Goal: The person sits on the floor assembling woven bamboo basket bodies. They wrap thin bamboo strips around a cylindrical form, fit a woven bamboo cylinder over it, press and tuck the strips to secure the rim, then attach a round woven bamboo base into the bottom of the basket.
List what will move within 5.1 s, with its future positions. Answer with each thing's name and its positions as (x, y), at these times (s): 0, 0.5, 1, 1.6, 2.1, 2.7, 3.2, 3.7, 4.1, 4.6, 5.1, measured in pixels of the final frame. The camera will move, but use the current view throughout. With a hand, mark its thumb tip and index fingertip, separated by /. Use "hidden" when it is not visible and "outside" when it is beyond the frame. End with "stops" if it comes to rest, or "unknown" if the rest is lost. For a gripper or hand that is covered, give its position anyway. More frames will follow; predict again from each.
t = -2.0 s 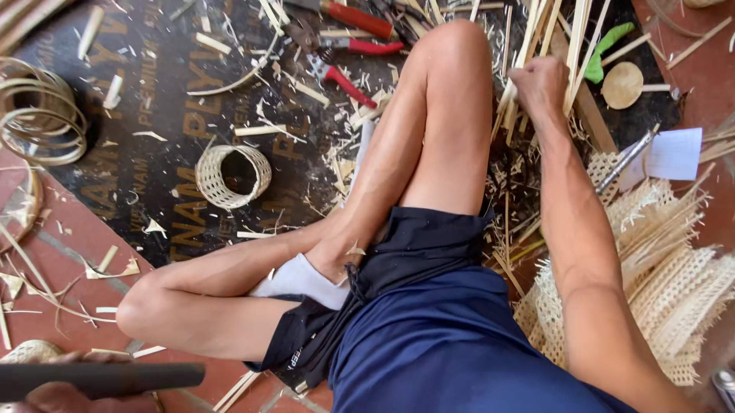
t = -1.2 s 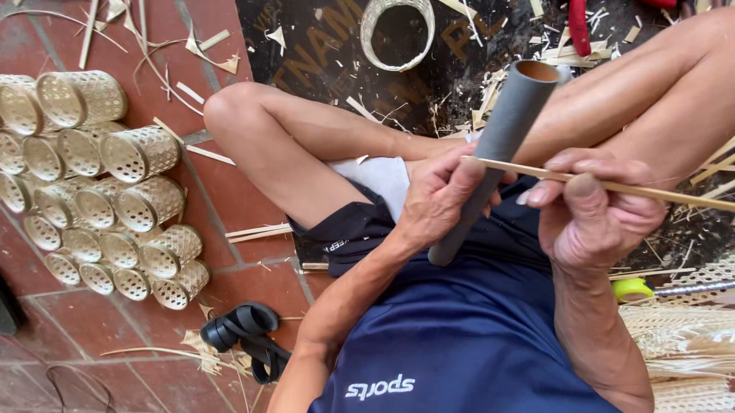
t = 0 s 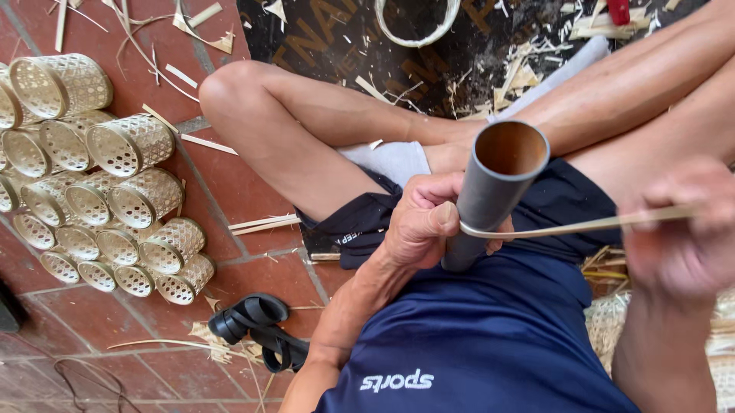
gray plastic pipe: (487, 197) (595, 259) (541, 182) (576, 172) (528, 145) (565, 219) (382, 150) (184, 90) (227, 113) stops
thin bamboo strip: (574, 227) (410, 184) (571, 224) (522, 182) (532, 153) (546, 231) (441, 105) (409, 125) (468, 108) (597, 83) (628, 131)
left hand: (446, 217)/(486, 221) (510, 258)/(540, 215) (497, 191)/(503, 128) (523, 198)/(533, 148) (523, 152)/(532, 88) (515, 225)/(535, 235) (393, 157)/(405, 133) (188, 83)/(177, 91) (405, 140)/(414, 123) (549, 113)/(558, 95) (615, 138)/(617, 133)
right hand: (716, 212)/(686, 208) (468, 170)/(461, 149) (672, 271)/(680, 249) (554, 124)/(545, 104) (539, 185)/(550, 177) (572, 257)/(595, 169) (438, 184)/(437, 150) (400, 177)/(407, 173) (416, 172)/(431, 152) outside (670, 224)/(724, 211)

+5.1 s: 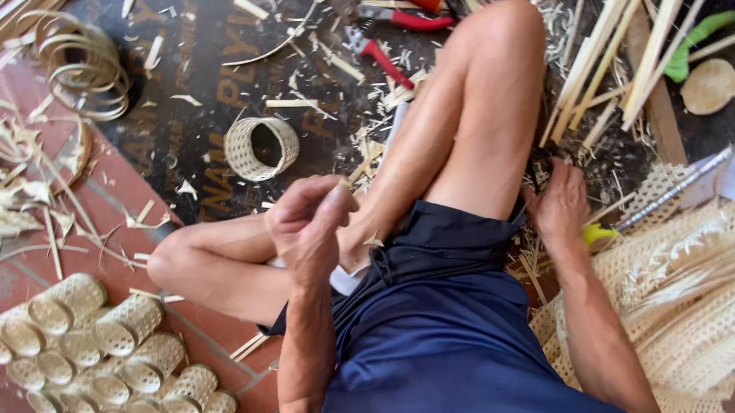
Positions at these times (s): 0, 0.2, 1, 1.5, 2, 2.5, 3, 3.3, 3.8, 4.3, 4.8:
thin bamboo strip: (347, 184) (340, 187) (181, 260) (166, 250) (175, 241) (157, 253) (190, 198) (217, 125) (204, 93) (210, 97) (200, 97)
red-handled pruning shears: (370, 32) (370, 32) (387, 93) (378, 235) (404, 221) (364, 40) (374, 35) stops
open-ended woven bamboo cylinder: (261, 148) (261, 148) (261, 148) (261, 148) (261, 148) (261, 148) (261, 148) (261, 148) (247, 115) (251, 121) (243, 119)
left hand: (339, 192)/(342, 187) (334, 197)/(337, 192) (229, 249)/(227, 245) (231, 260)/(212, 260) (237, 256)/(223, 255) (65, 364)/(72, 348) (127, 262)/(145, 258) (233, 197)/(226, 186) (239, 151)/(232, 138) (244, 141)/(245, 144) (232, 147)/(228, 136)
right hand: (530, 191)/(555, 164) (516, 118)/(531, 103) (366, 151)/(355, 125) (342, 264)/(279, 227) (344, 236)/(306, 216) (304, 97)/(292, 68) (270, 104)/(256, 122) (279, 157)/(271, 147) (267, 137)/(254, 119) (265, 135)/(255, 124) (246, 136)/(238, 127)

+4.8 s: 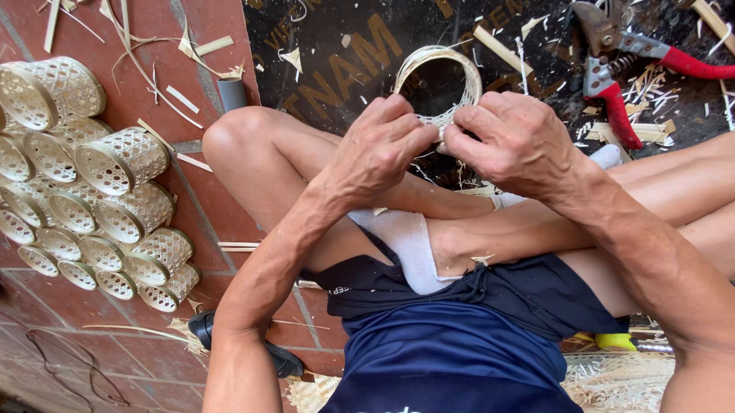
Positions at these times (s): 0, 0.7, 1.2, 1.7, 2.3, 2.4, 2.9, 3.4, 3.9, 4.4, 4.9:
thin bamboo strip: (436, 52) (421, 53) (421, 68) (451, 323) (445, 365) (441, 362) (430, 335) (450, 365) (438, 365) (448, 355) hidden
open-ended woven bamboo cylinder: (438, 89) (437, 90) (438, 100) (453, 252) (451, 283) (448, 281) (445, 291) (468, 361) (463, 350) (460, 350) (453, 310)
left hand: (425, 143)/(434, 129) (406, 140)/(413, 126) (394, 150)/(407, 121) (389, 372)/(398, 351) (399, 405)/(408, 400) (396, 402)/(405, 400) outside/(403, 407) outside outside outside (416, 363)/(431, 340)
right hand: (454, 144)/(457, 131) (456, 126)/(452, 123) (454, 134)/(438, 117) (505, 359)/(477, 337) (498, 399)/(480, 393) (496, 398)/(477, 389) (474, 401)/(456, 386) outside outside outside (483, 376)/(490, 357)

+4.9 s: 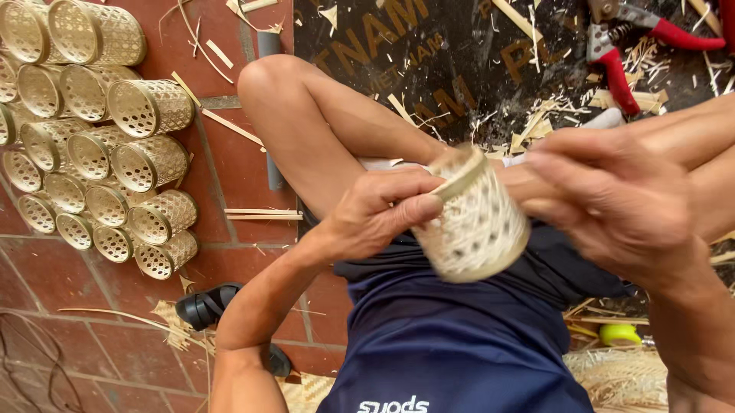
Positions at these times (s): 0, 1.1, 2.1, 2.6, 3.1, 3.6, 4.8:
open-ended woven bamboo cylinder: (471, 216) (469, 108) (471, 119) (473, 128) (479, 98) (484, 82) (525, 46)
woven bamboo basket with base: (97, 32) (97, 32) (97, 32) hidden hidden hidden outside
left hand: (445, 205)/(460, 188) (442, 112)/(433, 108) (453, 110)/(448, 101) (462, 131)/(454, 120) (457, 115)/(445, 99) (458, 104)/(445, 83) outside
right hand: (516, 193)/(528, 144) (497, 114)/(506, 104) (498, 102)/(501, 93) (496, 130)/(505, 116) (496, 122)/(507, 66) (501, 95)/(503, 57) (567, 38)/(578, 13)

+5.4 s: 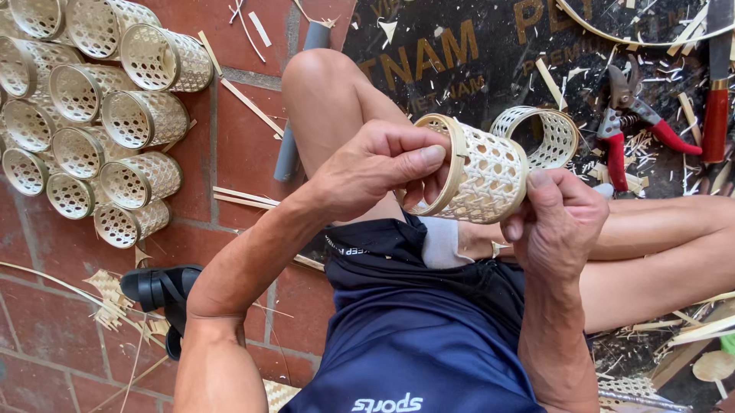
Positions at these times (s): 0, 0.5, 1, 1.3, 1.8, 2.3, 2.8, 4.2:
woven bamboo basket with base: (471, 170) outside hidden hidden hidden outside outside hidden
woven bamboo basket with base: (167, 59) (167, 59) (167, 59) (154, 41) (235, 43) (451, 134) (558, 155) (555, 233)
left hand: (432, 148)/(454, 163) outside (150, 23)/(143, 29) (204, 62)/(197, 65) (261, 119)/(253, 96) (437, 206)/(445, 198) (506, 236)/(514, 225) (533, 304)/(526, 212)
right hand: (545, 174)/(528, 190) (481, 140)/(478, 137) (476, 152)/(475, 149) (473, 155)/(471, 148) (452, 143)/(448, 136) (465, 162)/(481, 129) (539, 223)/(553, 211) (563, 264)/(619, 257)

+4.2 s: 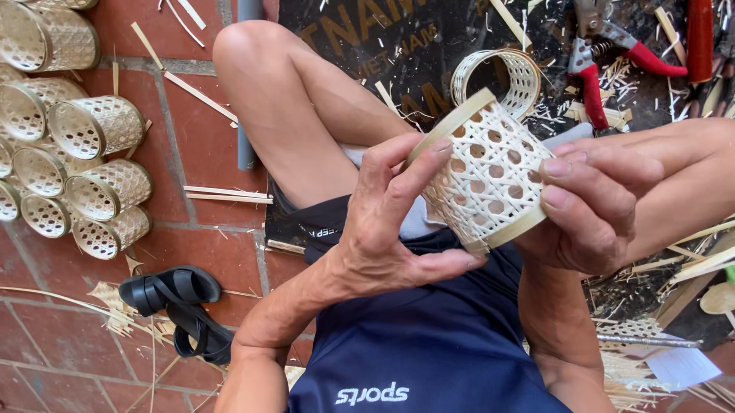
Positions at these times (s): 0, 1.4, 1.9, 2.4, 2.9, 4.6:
woven bamboo basket with base: (485, 172) (353, 154) (345, 153) (386, 164) (478, 162) outside
left hand: (477, 253)/(439, 151) (381, 190)/(374, 179) (364, 194)/(361, 186) (393, 201)/(386, 190) (417, 192)/(422, 182) (647, 212)/(677, 195)
right hand: (497, 205)/(549, 187) (404, 174)/(394, 163) (393, 174)/(391, 163) (415, 188)/(415, 174) outside unknown

